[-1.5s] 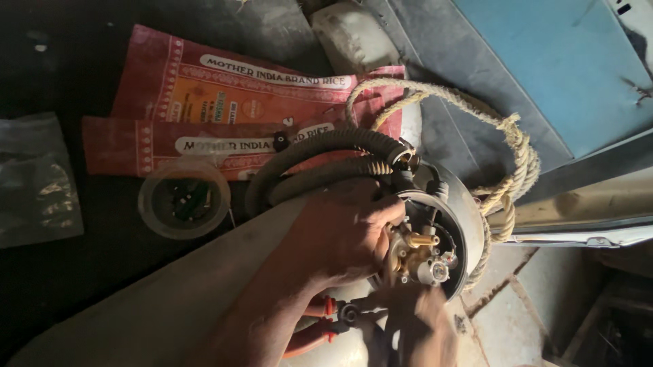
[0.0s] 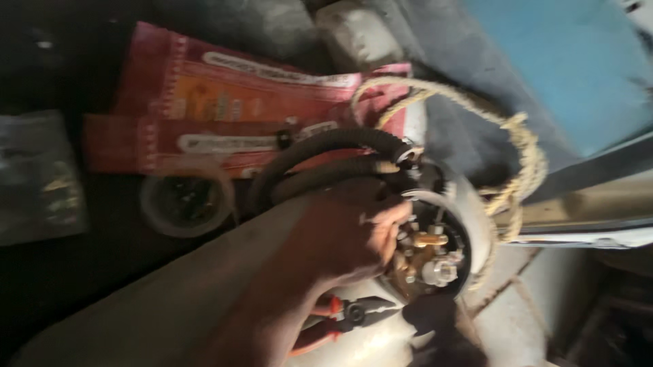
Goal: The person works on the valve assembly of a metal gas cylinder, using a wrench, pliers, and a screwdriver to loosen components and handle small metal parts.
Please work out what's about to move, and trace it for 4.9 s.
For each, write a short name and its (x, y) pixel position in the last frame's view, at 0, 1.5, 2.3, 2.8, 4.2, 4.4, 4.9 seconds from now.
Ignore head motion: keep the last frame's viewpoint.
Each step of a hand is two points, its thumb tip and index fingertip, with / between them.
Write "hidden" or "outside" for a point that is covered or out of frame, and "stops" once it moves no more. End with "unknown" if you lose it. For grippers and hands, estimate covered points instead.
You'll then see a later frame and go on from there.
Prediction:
steel open-ended wrench: hidden hidden (474, 217) (463, 233) (475, 256) hidden hidden
left hand: (393, 223)/(401, 218) (383, 227)/(397, 212) (387, 225)/(397, 216) (402, 233)/(400, 218) (391, 231)/(397, 214) (389, 224)/(391, 221) (394, 203)/(406, 163)
right hand: (470, 257)/(492, 222) (496, 234)/(521, 203) (509, 190)/(516, 160) (519, 212)/(519, 185) (476, 235)/(480, 212) (470, 290)/(475, 266) (404, 234)/(410, 224)

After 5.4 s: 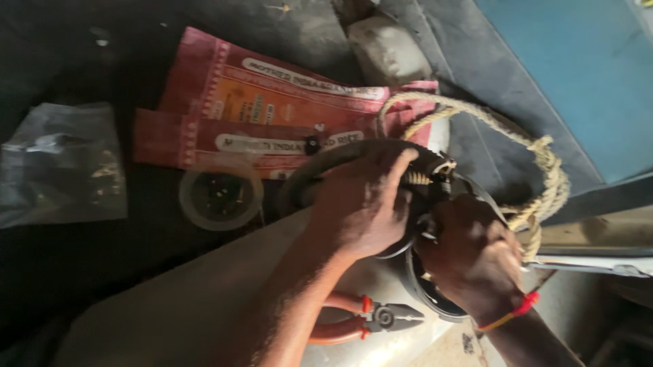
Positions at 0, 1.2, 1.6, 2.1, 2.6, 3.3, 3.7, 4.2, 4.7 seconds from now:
steel open-ended wrench: hidden hidden hidden hidden hidden hidden hidden (498, 258) (546, 199)
left hand: (409, 194)/(414, 151) (411, 195)/(414, 168) (408, 196)/(416, 165) (404, 204)/(416, 165) (406, 202)/(414, 172) (404, 201)/(413, 169) (433, 239)/(432, 238) (433, 250)/(436, 230) (418, 243)/(425, 234)
right hand: (424, 230)/(435, 223) (431, 229)/(443, 225) (430, 230)/(441, 213) (424, 229)/(435, 213) (425, 228)/(440, 213) (427, 233)/(429, 222) (609, 232)/(617, 219) (540, 243)/(534, 241) (565, 177)/(542, 185)

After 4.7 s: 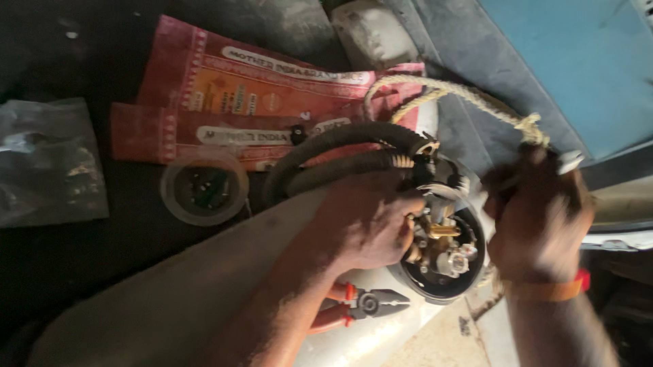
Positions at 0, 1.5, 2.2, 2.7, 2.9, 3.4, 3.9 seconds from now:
steel open-ended wrench: (525, 175) (445, 280) (479, 239) (513, 182) (516, 231) (486, 233) (393, 152)
left hand: (401, 226)/(408, 216) (410, 223)/(410, 212) (408, 218)/(414, 208) (403, 215)/(410, 210) (408, 215)/(413, 208) (411, 221)/(412, 213) (410, 159)/(423, 154)
right hand: (543, 153)/(521, 162) (427, 275)/(447, 266) (497, 240)/(512, 223) (558, 173)/(537, 182) (540, 219)/(552, 215) (466, 222)/(487, 211) (450, 169)/(452, 160)

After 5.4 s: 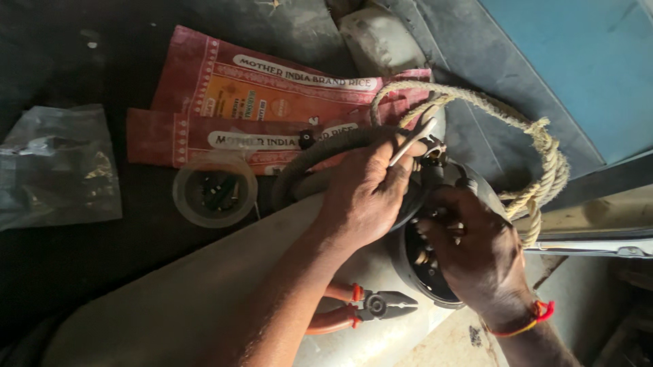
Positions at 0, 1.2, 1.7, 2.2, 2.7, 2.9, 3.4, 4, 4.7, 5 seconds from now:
left hand: (409, 155)/(419, 150) (415, 154)/(423, 147) (415, 154)/(425, 146) (413, 154)/(425, 145) (411, 153)/(422, 142) (411, 154)/(421, 147) (409, 155)/(420, 147) (400, 166)/(414, 151) (407, 162)/(415, 153) (409, 159)/(417, 152)
right hand: (421, 224)/(430, 200) (419, 226)/(429, 212) (423, 223)/(433, 211) (423, 223)/(433, 211) (417, 229)/(432, 212) (419, 230)/(431, 214) (416, 232)/(429, 214) (515, 193)/(510, 182) (409, 247)/(414, 225) (407, 240)/(420, 226)

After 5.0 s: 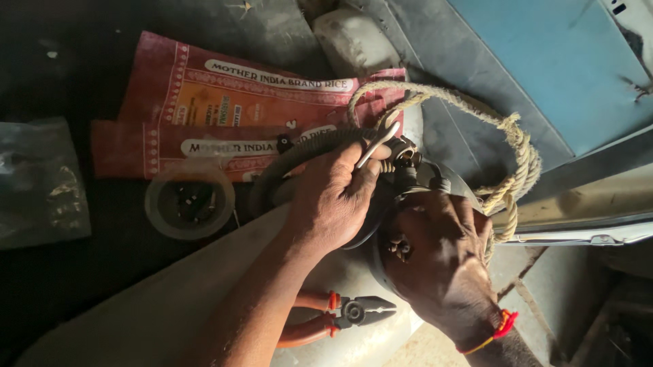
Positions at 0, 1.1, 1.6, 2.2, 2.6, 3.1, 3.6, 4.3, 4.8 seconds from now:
steel open-ended wrench: (367, 156) outside outside hidden hidden hidden hidden hidden hidden
left hand: (377, 159)/(385, 151) outside outside unknown
right hand: (380, 240)/(392, 225) outside outside outside unknown

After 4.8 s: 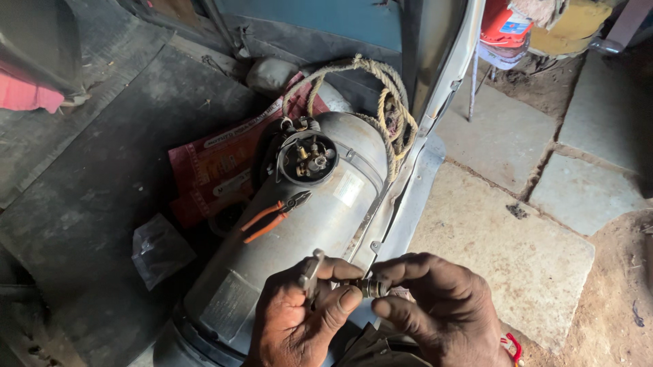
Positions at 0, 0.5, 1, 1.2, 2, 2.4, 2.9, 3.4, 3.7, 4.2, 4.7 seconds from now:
steel open-ended wrench: (309, 279) (312, 299) (334, 321) (327, 308) (323, 311) (332, 322) (339, 297) (328, 279) (336, 280) (329, 284) (185, 289)
brass threaded fitting: (367, 288) (362, 286) (371, 303) (369, 289) (363, 291) (363, 293) (360, 301) (364, 286) (368, 290) (363, 291) hidden
left hand: (353, 295)/(351, 272) (350, 294)/(340, 272) (366, 317)/(362, 299) (359, 305)/(358, 286) (352, 305)/(350, 282) (354, 304)/(348, 277) (352, 299)/(343, 299) (340, 278)/(343, 300) (345, 283)/(350, 300) (342, 300)/(329, 293) (195, 293)/(188, 295)
right hand: (386, 308)/(387, 287) (385, 301)/(383, 284) (387, 269)/(379, 281) (408, 268)/(385, 275) (372, 311)/(366, 283) (380, 296)/(361, 287) (367, 314)/(369, 292) (371, 314)/(369, 281) (370, 316)/(369, 282) (366, 304)/(365, 288) (374, 256)/(368, 255)

